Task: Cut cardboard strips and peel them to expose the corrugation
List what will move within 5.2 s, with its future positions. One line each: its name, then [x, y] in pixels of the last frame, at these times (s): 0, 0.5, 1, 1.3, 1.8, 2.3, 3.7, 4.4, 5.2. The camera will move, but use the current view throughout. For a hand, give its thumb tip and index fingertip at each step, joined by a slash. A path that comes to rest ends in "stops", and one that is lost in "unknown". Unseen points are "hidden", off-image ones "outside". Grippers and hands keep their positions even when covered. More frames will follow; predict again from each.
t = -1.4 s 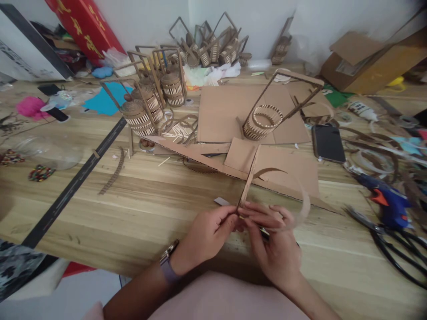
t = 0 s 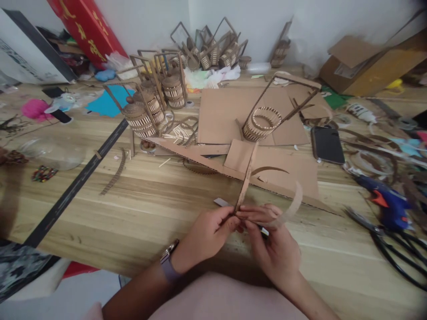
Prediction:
corrugated cardboard strip: [242, 196] [242, 197] [241, 194] [241, 199] [241, 196] [239, 206] [239, 200] [240, 204] [241, 210]
thin brown paper liner strip: [298, 188] [311, 191] [299, 182] [310, 185] [307, 187] [321, 189] [308, 177] [321, 188] [338, 215]
left hand: [242, 219]/[248, 222] [241, 222]/[250, 229] [238, 216]/[246, 221] [240, 220]/[246, 231] [238, 216]/[240, 228] [244, 227]/[246, 241] [242, 218]/[244, 227] [242, 219]/[246, 227] [246, 223]/[250, 228]
right hand: [248, 217]/[244, 219] [254, 214]/[249, 216] [240, 219]/[241, 219] [250, 216]/[246, 218] [241, 218]/[243, 220] [253, 216]/[251, 219] [245, 218]/[244, 221] [247, 221]/[247, 227] [255, 220]/[250, 227]

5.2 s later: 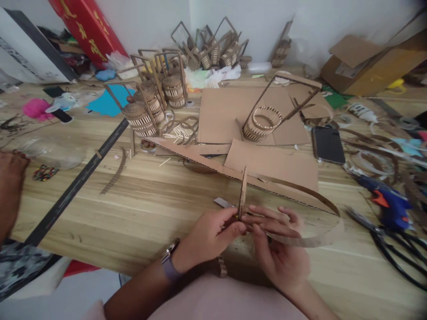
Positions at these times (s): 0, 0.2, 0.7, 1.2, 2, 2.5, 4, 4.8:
corrugated cardboard strip: [241, 210] [240, 208] [242, 213] [240, 209] [239, 210] [238, 210] [243, 215] [203, 256]
thin brown paper liner strip: [338, 214] [329, 201] [331, 202] [340, 208] [341, 208] [336, 207] [355, 217] [265, 158]
left hand: [246, 223]/[250, 227] [244, 218]/[247, 226] [244, 224]/[250, 232] [243, 220]/[248, 229] [242, 217]/[248, 227] [243, 216]/[246, 223] [247, 223]/[250, 222] [230, 199]/[232, 217]
right hand: [255, 219]/[250, 226] [248, 218]/[247, 223] [260, 218]/[256, 222] [252, 217]/[246, 219] [251, 216]/[245, 216] [247, 219]/[246, 223] [262, 213]/[252, 218] [248, 221]/[248, 214]

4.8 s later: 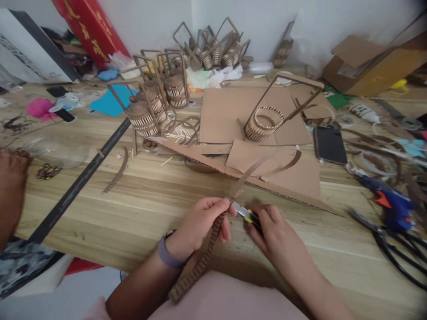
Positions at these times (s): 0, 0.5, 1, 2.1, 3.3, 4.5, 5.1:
corrugated cardboard strip: [206, 254] [205, 255] [204, 254] [205, 253] [205, 257] [204, 260] [202, 265]
thin brown paper liner strip: [267, 157] [269, 170] [268, 171] [258, 151] [246, 144] [256, 143] [256, 144]
black and yellow utility knife: [256, 221] [269, 228] [290, 250] [279, 245] [283, 227] [269, 229] [268, 226]
left hand: [232, 198]/[234, 216] [229, 199]/[234, 214] [228, 197]/[233, 210] [226, 193]/[231, 205] [236, 209]/[238, 223] [237, 212]/[241, 224] [238, 214]/[248, 220]
right hand: [249, 221]/[250, 213] [261, 231]/[255, 211] [300, 204]/[290, 207] [273, 231]/[272, 224] [248, 225]/[238, 206] [249, 224]/[238, 207] [249, 219]/[240, 208]

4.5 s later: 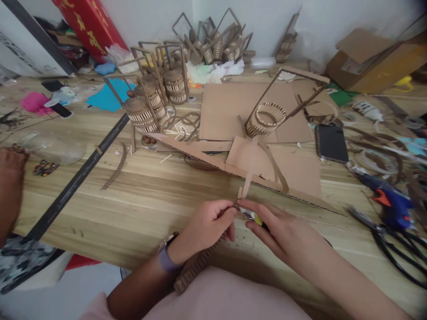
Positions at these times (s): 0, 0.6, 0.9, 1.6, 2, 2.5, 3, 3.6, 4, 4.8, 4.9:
thin brown paper liner strip: [258, 140] [258, 141] [263, 139] [250, 151] [271, 158] [298, 168] [295, 168] [295, 170] [300, 167] [302, 159] [294, 161]
left hand: [237, 210]/[241, 222] [238, 212]/[248, 218] [237, 209]/[245, 210] [239, 216]/[248, 216] [243, 213]/[246, 218] [241, 218]/[246, 224] [245, 216]/[248, 215] [243, 215]/[246, 215] [238, 214]/[244, 219] [240, 215]/[240, 219] [239, 214]/[240, 220]
right hand: [249, 222]/[238, 205] [249, 217]/[240, 206] [257, 216]/[248, 202] [247, 208]/[248, 210] [247, 210]/[248, 214] [248, 216]/[248, 221] [249, 216]/[250, 221] [248, 217]/[250, 220] [252, 216]/[253, 222] [253, 210]/[254, 212] [253, 212]/[253, 214]

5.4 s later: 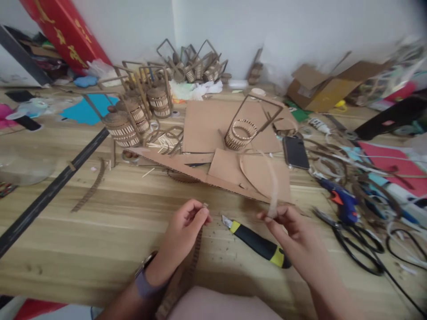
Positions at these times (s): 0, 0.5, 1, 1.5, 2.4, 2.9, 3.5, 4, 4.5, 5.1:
corrugated cardboard strip: [193, 262] [202, 247] [203, 243] [205, 235] [265, 200] [256, 192] [209, 190] [213, 188] [215, 187] [216, 187]
thin brown paper liner strip: [263, 156] [244, 161] [244, 161] [266, 155] [305, 143] stops
left hand: [208, 208]/[208, 219] [212, 206]/[211, 216] [215, 204]/[211, 213] [215, 203]/[211, 215] [222, 229]/[225, 238] [171, 192]/[165, 199] [266, 231]/[262, 217] [253, 219]/[254, 220] [250, 218]/[251, 226] [256, 226]/[255, 234]
right hand: [265, 216]/[266, 220] [264, 221]/[259, 223] [265, 203]/[264, 208] unknown

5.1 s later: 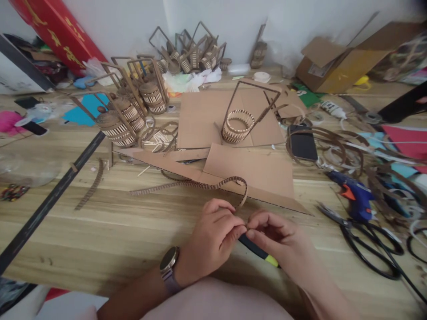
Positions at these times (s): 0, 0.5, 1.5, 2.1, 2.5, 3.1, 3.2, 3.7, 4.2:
left hand: [244, 226]/[245, 234] [242, 228]/[245, 238] [239, 233]/[242, 250] [245, 234]/[244, 255] [249, 238]/[250, 248] [241, 237]/[247, 252] [241, 236]/[248, 249] [250, 238]/[250, 249] [245, 239]/[251, 249]
right hand: [246, 228]/[249, 233] [251, 230]/[247, 235] [257, 249]/[243, 238] [257, 248]/[247, 247] [257, 240]/[253, 247] [255, 246]/[249, 248] [254, 242]/[248, 242] [259, 242]/[254, 248] [260, 246]/[252, 246]

